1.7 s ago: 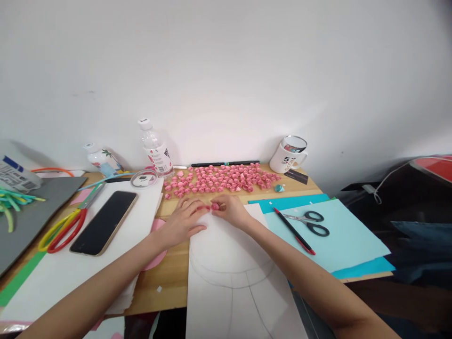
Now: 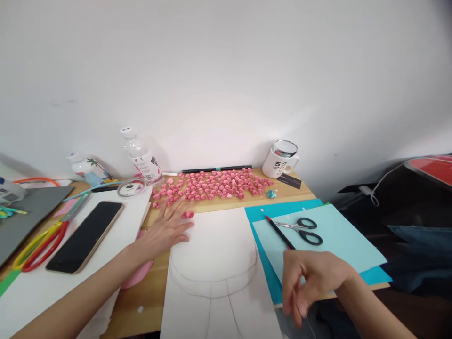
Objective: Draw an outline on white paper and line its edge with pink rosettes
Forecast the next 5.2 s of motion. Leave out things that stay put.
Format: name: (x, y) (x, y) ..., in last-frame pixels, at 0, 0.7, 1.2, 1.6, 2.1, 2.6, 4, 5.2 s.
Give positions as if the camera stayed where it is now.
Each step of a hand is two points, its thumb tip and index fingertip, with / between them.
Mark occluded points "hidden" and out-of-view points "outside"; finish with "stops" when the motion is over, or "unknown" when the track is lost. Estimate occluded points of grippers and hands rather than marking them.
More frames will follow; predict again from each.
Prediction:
pink paper rosette: hidden hidden hidden (227, 181) (220, 185) (202, 214) (202, 213) (205, 218)
left hand: (190, 237)/(193, 226) (192, 234)/(194, 225) (191, 233)/(194, 226) (191, 235)/(194, 227) (193, 234)/(194, 227) (194, 236)/(197, 217) stops
right hand: (295, 305)/(284, 307) (247, 179)/(243, 183) (227, 179)/(225, 182) (225, 183)/(226, 186) (220, 183)/(221, 191) (205, 214)/(205, 219) (202, 215)/(200, 213) (207, 216)/(203, 222)

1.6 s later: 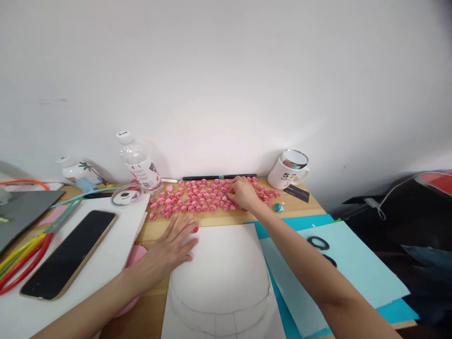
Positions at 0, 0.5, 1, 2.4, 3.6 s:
pink paper rosette: (232, 191) (225, 198) (204, 229) (204, 228) (207, 233)
left hand: (191, 252)/(195, 244) (193, 253)/(195, 244) (194, 254)/(199, 232) stops
right hand: (229, 193)/(230, 197) (226, 196)/(226, 204) (208, 230)/(207, 236) (204, 230)/(201, 228) (209, 231)/(205, 238)

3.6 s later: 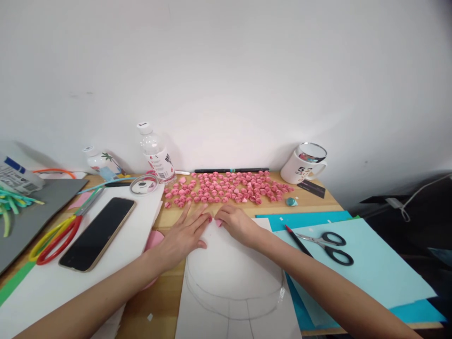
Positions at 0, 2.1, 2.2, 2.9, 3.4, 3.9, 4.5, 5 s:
pink paper rosette: (219, 222) (216, 219) (216, 219) (216, 219) (211, 218) stops
pink paper rosette: hidden hidden hidden hidden hidden hidden (238, 174) (218, 216)
left hand: (208, 243)/(212, 221) (207, 242)/(215, 221) (207, 242)/(216, 223) (207, 240)/(216, 220) (202, 238)/(208, 215) (201, 236)/(206, 214) (204, 238)/(211, 215) (204, 245)/(214, 216)
right hand: (221, 220)/(217, 226) (220, 219)/(217, 223) (219, 221)/(217, 225) (217, 224)/(213, 222) (240, 190)/(235, 193) (236, 176)/(235, 179) (235, 178)/(235, 181) (222, 217)/(220, 221)

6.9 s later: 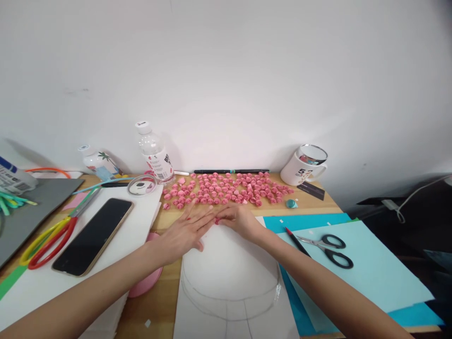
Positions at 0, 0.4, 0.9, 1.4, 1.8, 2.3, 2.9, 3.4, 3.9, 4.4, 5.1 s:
pink paper rosette: hidden hidden hidden hidden hidden hidden hidden (278, 186) (279, 184) (225, 216) (224, 218)
left hand: (206, 247)/(218, 222) (207, 247)/(221, 223) (206, 245)/(218, 221) (203, 242)/(219, 218) (204, 239)/(221, 233) (204, 239)/(220, 234) (201, 238)/(221, 234) (200, 239)/(221, 235) (201, 238)/(221, 235) (203, 238)/(223, 224) (204, 238)/(224, 223)
right hand: (218, 221)/(213, 222) (216, 222)/(213, 223) (218, 223)/(214, 222) (228, 219)/(225, 217) (273, 193)/(271, 196) (279, 176)/(275, 176) (282, 186)/(282, 188) (276, 192)/(276, 191) (278, 187)/(277, 188) (230, 219)/(220, 217) (227, 221)/(226, 224)

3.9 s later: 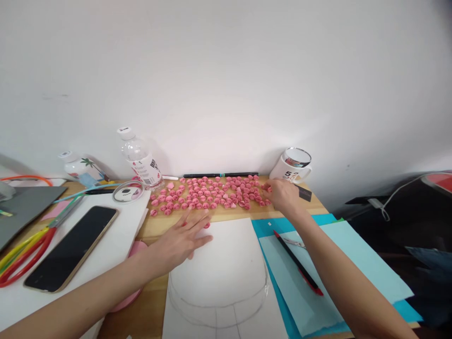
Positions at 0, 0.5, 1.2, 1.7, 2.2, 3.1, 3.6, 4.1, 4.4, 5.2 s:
pink paper rosette: (267, 187) (213, 222) (212, 223) stops
pink paper rosette: hidden hidden hidden hidden (265, 175) (261, 172) (220, 224) stops
left hand: (188, 245)/(209, 241) (191, 245)/(211, 230) (191, 245)/(212, 229) (195, 248)/(219, 227) (192, 246)/(218, 228) (189, 246)/(217, 228) (192, 246)/(218, 228) (193, 248)/(217, 227) (193, 249)/(217, 229) (191, 245)/(222, 229)
right hand: (266, 191)/(265, 191) (218, 225)/(207, 223) (215, 226)/(214, 230) (214, 229)/(212, 228) (262, 176)/(260, 176) (259, 175)/(258, 175) (223, 225)/(220, 225) (222, 223)/(220, 225) (222, 224)/(218, 226) (229, 225)/(218, 224)

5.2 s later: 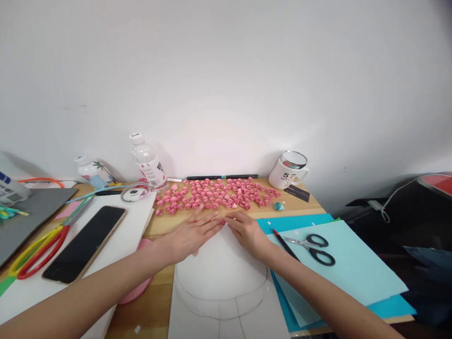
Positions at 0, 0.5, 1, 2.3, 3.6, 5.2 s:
pink paper rosette: hidden hidden (265, 195) (234, 218) (228, 225) (227, 222)
left hand: (195, 243)/(224, 227) (196, 244)/(226, 229) (190, 248)/(223, 236) (189, 249)/(224, 235) (193, 251)/(230, 231) (191, 245)/(228, 224)
right hand: (230, 223)/(220, 223) (230, 231)/(221, 229) (265, 193)/(259, 192) (233, 224)/(230, 220) (226, 226)/(225, 227) (259, 194)/(255, 195)

